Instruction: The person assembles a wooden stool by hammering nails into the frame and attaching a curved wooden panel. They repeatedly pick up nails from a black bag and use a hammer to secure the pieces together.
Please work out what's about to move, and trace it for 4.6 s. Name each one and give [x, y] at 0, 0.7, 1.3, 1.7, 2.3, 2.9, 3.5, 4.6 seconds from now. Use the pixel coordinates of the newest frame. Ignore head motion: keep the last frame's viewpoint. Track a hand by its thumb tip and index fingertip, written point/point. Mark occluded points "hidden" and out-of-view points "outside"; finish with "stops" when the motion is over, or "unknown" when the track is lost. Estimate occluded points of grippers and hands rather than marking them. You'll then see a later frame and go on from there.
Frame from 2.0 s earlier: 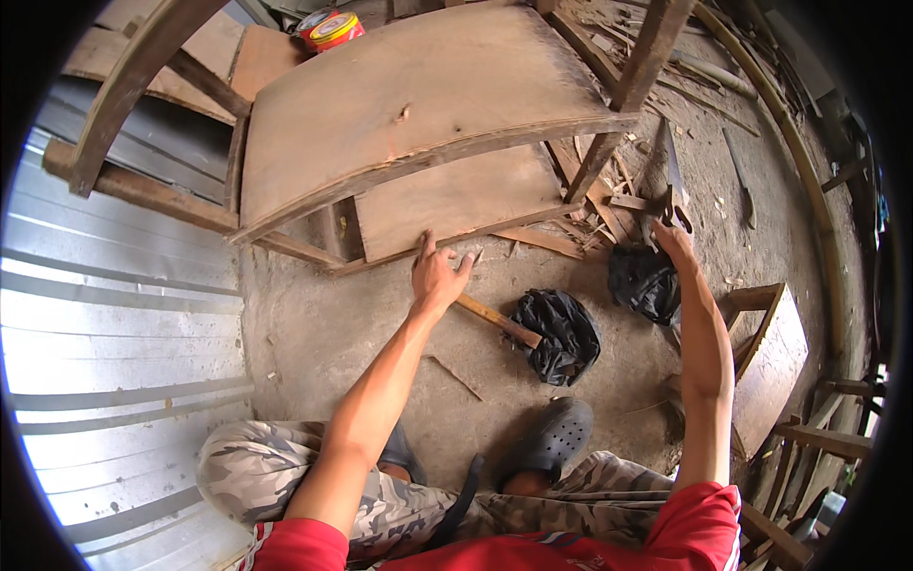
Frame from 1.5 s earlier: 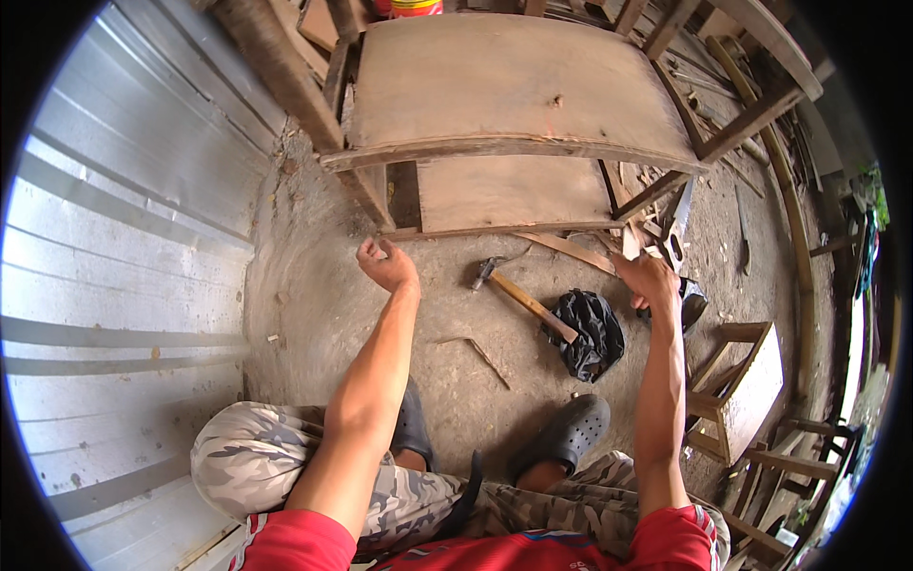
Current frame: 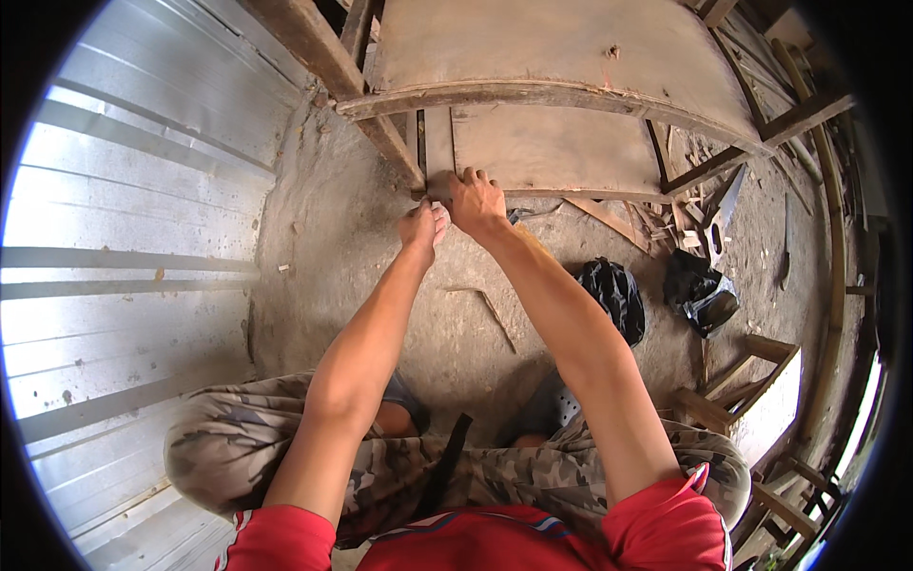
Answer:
left hand: [427, 196]/[431, 206] [436, 190]/[442, 199] [440, 206]/[410, 169] [443, 196]/[424, 171] [443, 182]/[425, 161] [441, 177]/[429, 181] stops
right hand: [445, 197]/[454, 176] [463, 197]/[458, 177] [462, 202]/[470, 172] [459, 196]/[458, 176] [459, 191]/[457, 180] [451, 207]/[461, 190] [453, 195]/[461, 189] [480, 205]/[485, 202]

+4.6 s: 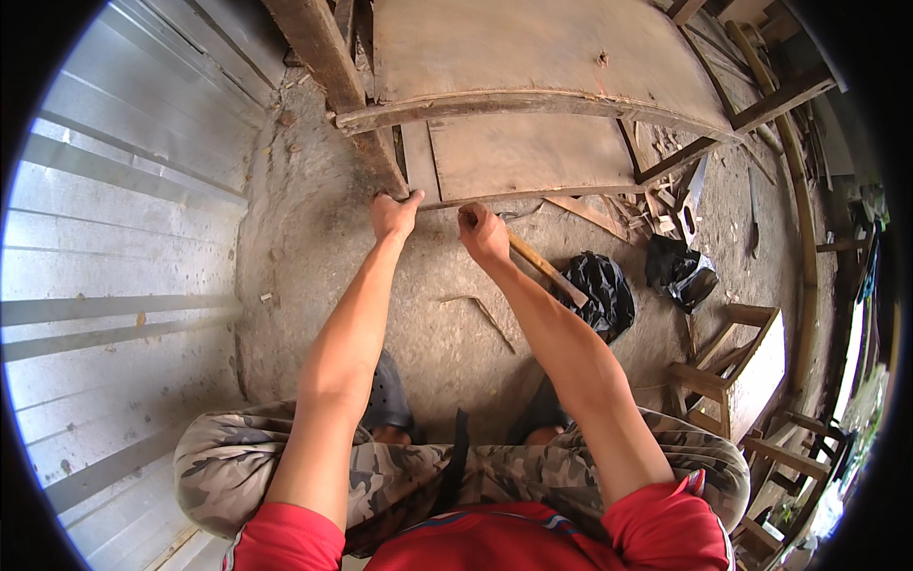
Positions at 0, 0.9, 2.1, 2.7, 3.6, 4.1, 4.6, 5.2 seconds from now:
black plastic bag of nails: [598, 294] [598, 294] [610, 303] [613, 297] [615, 300] [615, 301] [609, 297] [603, 295]
left hand: [421, 191]/[403, 197] [425, 211]/[392, 191] [564, 281]/[552, 271] [559, 285]/[567, 257] [566, 274]/[572, 259] [574, 279]/[575, 263] [553, 284]/[566, 266] [545, 284]/[555, 258]
right hand: [461, 214]/[465, 210] [574, 234]/[576, 234] [594, 278]/[591, 269] [590, 278]/[588, 272] [593, 269]/[589, 267] [589, 270]/[587, 274] [592, 283]/[587, 278] [582, 276]/[580, 266]

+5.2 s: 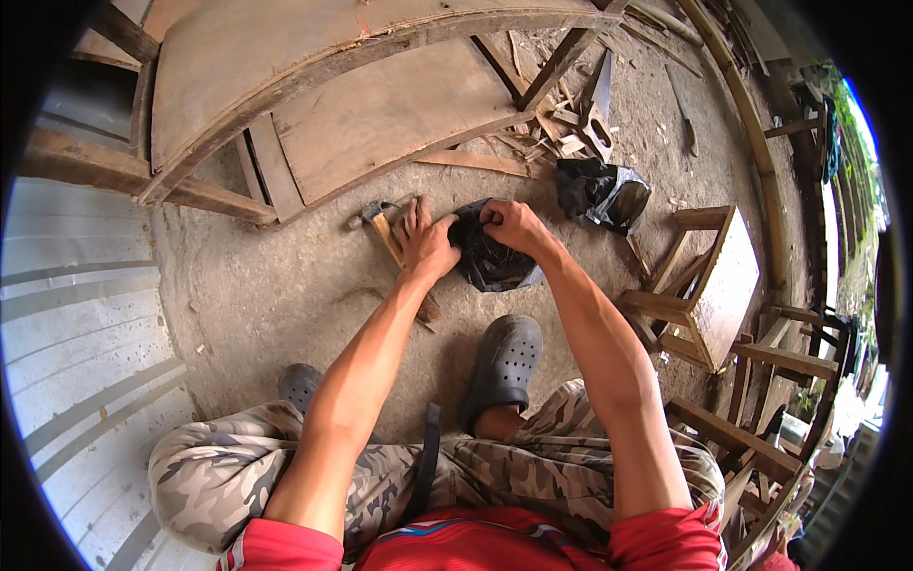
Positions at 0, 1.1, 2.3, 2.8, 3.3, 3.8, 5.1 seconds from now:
small metal nail: hidden hidden hidden [481, 199] [400, 196] [425, 204] hidden
left hand: [451, 249]/[455, 219] [447, 251]/[449, 234] [456, 248]/[457, 240] [440, 214]/[444, 213] [390, 209]/[398, 195] [415, 198]/[423, 195] [476, 263]/[474, 249]
right hand: [488, 230]/[484, 220] [470, 244]/[475, 238] [482, 238]/[479, 229] [474, 200]/[477, 195] [407, 190]/[406, 190] [448, 193]/[443, 195] [517, 240]/[508, 235]

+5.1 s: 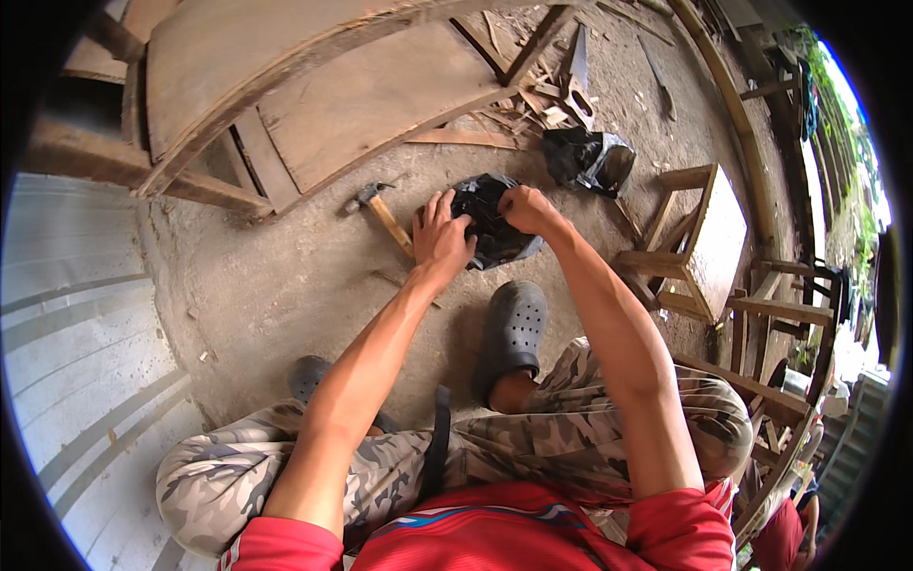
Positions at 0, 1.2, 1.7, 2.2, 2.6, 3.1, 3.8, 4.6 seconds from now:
claw hammer with wooden handle: [395, 230] [395, 230] [395, 230] [397, 233] [399, 234] [396, 234] [399, 235] [318, 213]
small metal nail: hidden [466, 204] [395, 187] [285, 215] [288, 205] [281, 208] [284, 206] [291, 200]
left hand: [472, 237]/[470, 223] [451, 214]/[448, 211] [393, 190]/[395, 191] [289, 217]/[288, 215] [290, 203]/[290, 204] [285, 206]/[282, 207] [289, 206]/[284, 206] [297, 206]/[292, 201]
right hand: [510, 211]/[500, 207] [475, 202]/[471, 207] [395, 188]/[398, 190] [391, 216]/[412, 214] [393, 216]/[419, 217] [389, 218]/[417, 222] [391, 217]/[418, 222] [346, 223]/[344, 197]

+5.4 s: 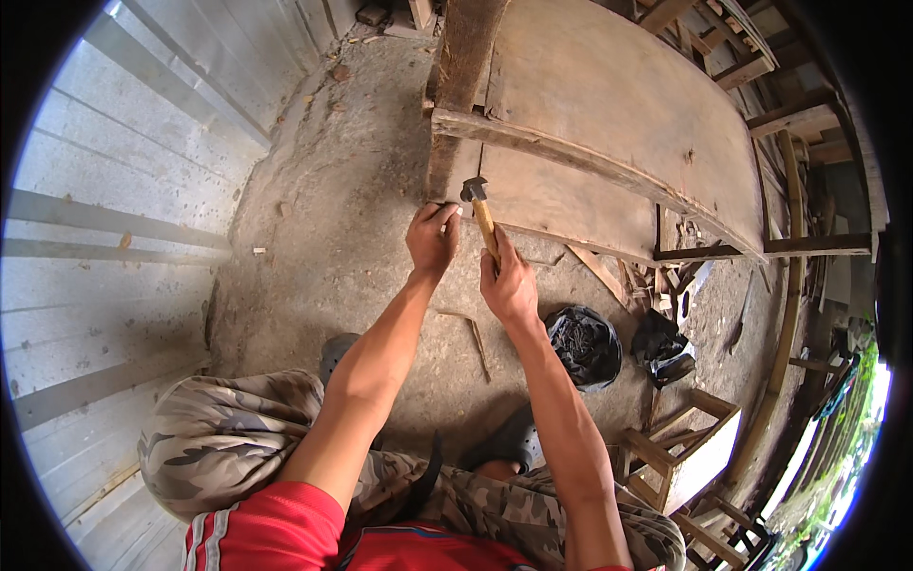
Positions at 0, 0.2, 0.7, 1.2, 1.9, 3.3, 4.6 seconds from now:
left hand: [457, 213]/[456, 206] [456, 214]/[455, 207] [457, 213]/[456, 208] [457, 212]/[456, 207] [438, 173]/[417, 161] [459, 191]/[443, 191] [455, 188]/[440, 188]

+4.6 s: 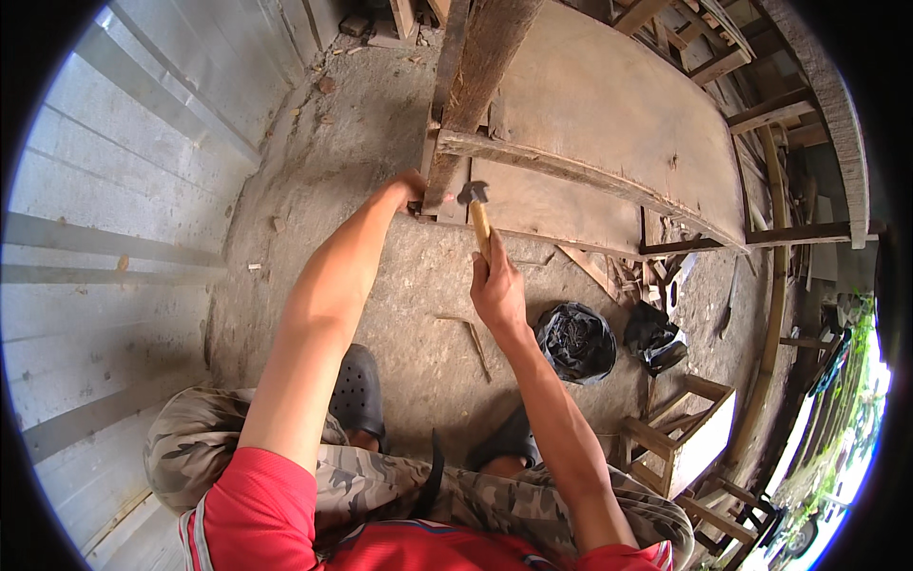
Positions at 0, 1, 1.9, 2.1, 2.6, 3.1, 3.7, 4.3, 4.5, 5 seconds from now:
claw hammer with wooden handle: [482, 236] [484, 247] [484, 254] [484, 238] [497, 243] [493, 292] [507, 321] [520, 329] stops
left hand: [453, 196]/[438, 196] [459, 198]/[444, 199] [461, 201]/[450, 197] [453, 197]/[443, 197] [458, 199]/[444, 198] [454, 189]/[440, 185] [447, 146]/[408, 132] outside outside outside
right hand: [479, 256]/[495, 227] [475, 268]/[491, 244] [477, 267]/[489, 249] [470, 254]/[484, 237] [476, 256]/[489, 247] [468, 292]/[480, 297] [470, 308]/[485, 310] [739, 261]/[705, 238] [696, 204]/[660, 214] [647, 173]/[631, 193]

